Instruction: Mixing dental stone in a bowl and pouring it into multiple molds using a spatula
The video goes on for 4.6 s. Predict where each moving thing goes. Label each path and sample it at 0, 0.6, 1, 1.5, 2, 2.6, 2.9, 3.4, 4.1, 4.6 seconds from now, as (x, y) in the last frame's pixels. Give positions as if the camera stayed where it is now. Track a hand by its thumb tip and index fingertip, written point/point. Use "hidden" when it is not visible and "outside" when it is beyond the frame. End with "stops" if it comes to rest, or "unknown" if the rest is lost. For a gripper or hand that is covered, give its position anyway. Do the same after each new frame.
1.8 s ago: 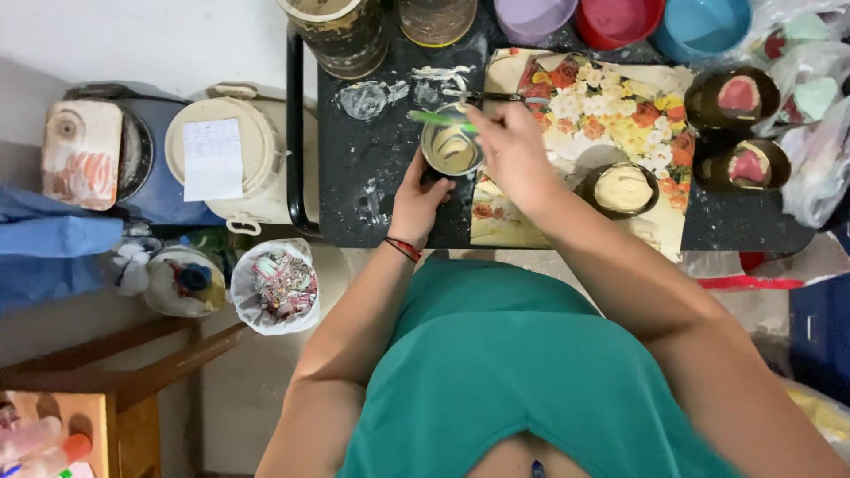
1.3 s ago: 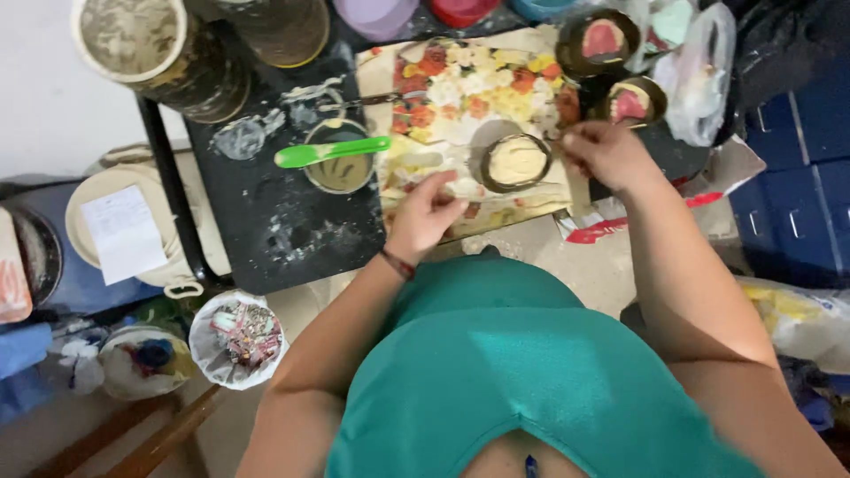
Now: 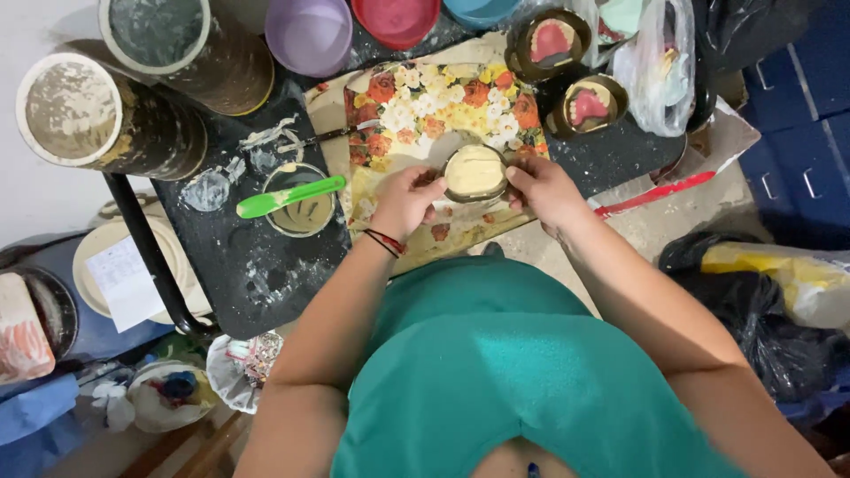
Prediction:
left hand: (447, 179)/(437, 177) (444, 183)/(432, 176) (448, 182)/(437, 176) (445, 182)/(435, 178) (446, 183)/(432, 175) (405, 208)/(384, 182) (283, 210)/(246, 187) (335, 220)/(279, 158) (341, 216)/(293, 153) (346, 225)/(299, 157)
right hand: (507, 170)/(505, 174) (512, 175)/(511, 175) (512, 170)/(508, 171) (509, 172)/(506, 175) (504, 171)/(504, 175) (479, 152)/(507, 167) (400, 152)/(420, 184) (365, 218)/(316, 213) (424, 200)/(383, 208) (515, 217)/(504, 230)

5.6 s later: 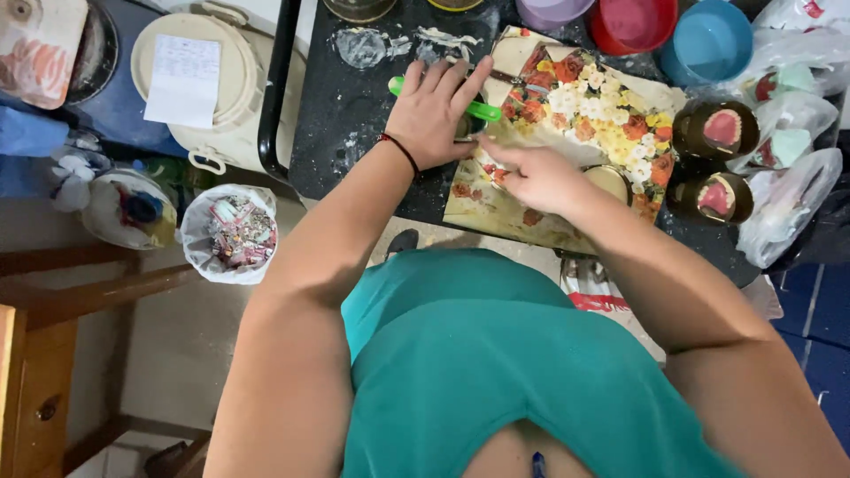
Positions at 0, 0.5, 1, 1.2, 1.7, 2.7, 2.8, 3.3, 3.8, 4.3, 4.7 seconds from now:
left hand: (477, 148)/(487, 60) (481, 143)/(484, 58) (475, 149)/(487, 60) (478, 156)/(491, 61) (576, 180)/(553, 166) (574, 181)/(549, 167) (577, 181)/(549, 166) (574, 178)/(550, 165) (572, 178)/(553, 169) (572, 179)/(548, 165) (522, 151)/(518, 114)
right hand: (505, 178)/(472, 139) (511, 185)/(475, 142) (502, 195)/(487, 152) (576, 196)/(575, 147) (623, 208)/(620, 203) (623, 206)/(618, 204) (621, 207)/(617, 205) (622, 205)/(617, 202) (623, 203)/(616, 202) (619, 204)/(613, 205) (615, 171)/(618, 206)

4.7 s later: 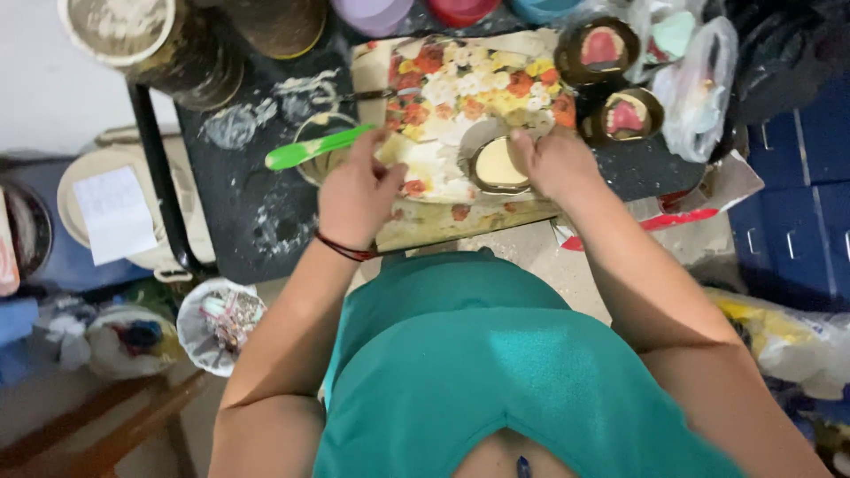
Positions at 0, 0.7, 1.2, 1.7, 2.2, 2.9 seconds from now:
left hand: (402, 170)/(384, 137) (368, 184)/(337, 98) (380, 166)/(334, 94) (378, 169)/(344, 98) (375, 173)/(348, 98) (373, 172)/(337, 98)
right hand: (510, 140)/(536, 166) (370, 187)/(360, 176) (383, 190)/(352, 157) (498, 199)/(463, 202) (570, 202)/(538, 207) (385, 197)/(357, 171)

